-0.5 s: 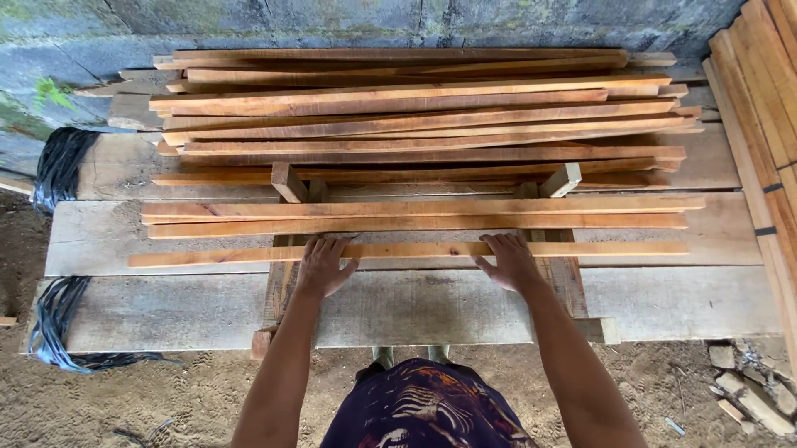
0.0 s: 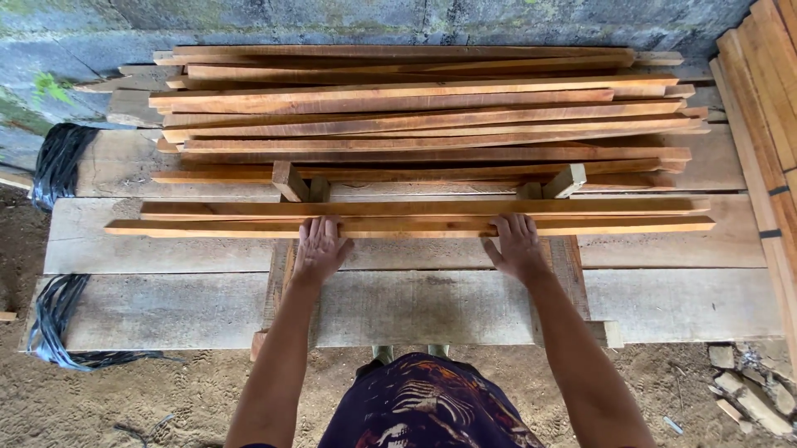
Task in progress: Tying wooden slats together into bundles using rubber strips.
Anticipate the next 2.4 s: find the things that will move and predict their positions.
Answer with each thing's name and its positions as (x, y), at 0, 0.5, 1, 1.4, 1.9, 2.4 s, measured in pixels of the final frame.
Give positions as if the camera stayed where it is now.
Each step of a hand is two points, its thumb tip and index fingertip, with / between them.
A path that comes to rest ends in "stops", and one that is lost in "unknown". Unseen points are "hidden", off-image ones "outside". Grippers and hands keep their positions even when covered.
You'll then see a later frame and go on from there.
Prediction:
left hand: (352, 241)/(340, 225) (349, 233)/(335, 224) (406, 241)/(400, 202) (354, 233)/(339, 200) (351, 234)/(340, 204) (387, 234)/(369, 204)
right hand: (485, 241)/(492, 221) (484, 229)/(484, 215) (429, 237)/(429, 198) (484, 232)/(495, 201) stops

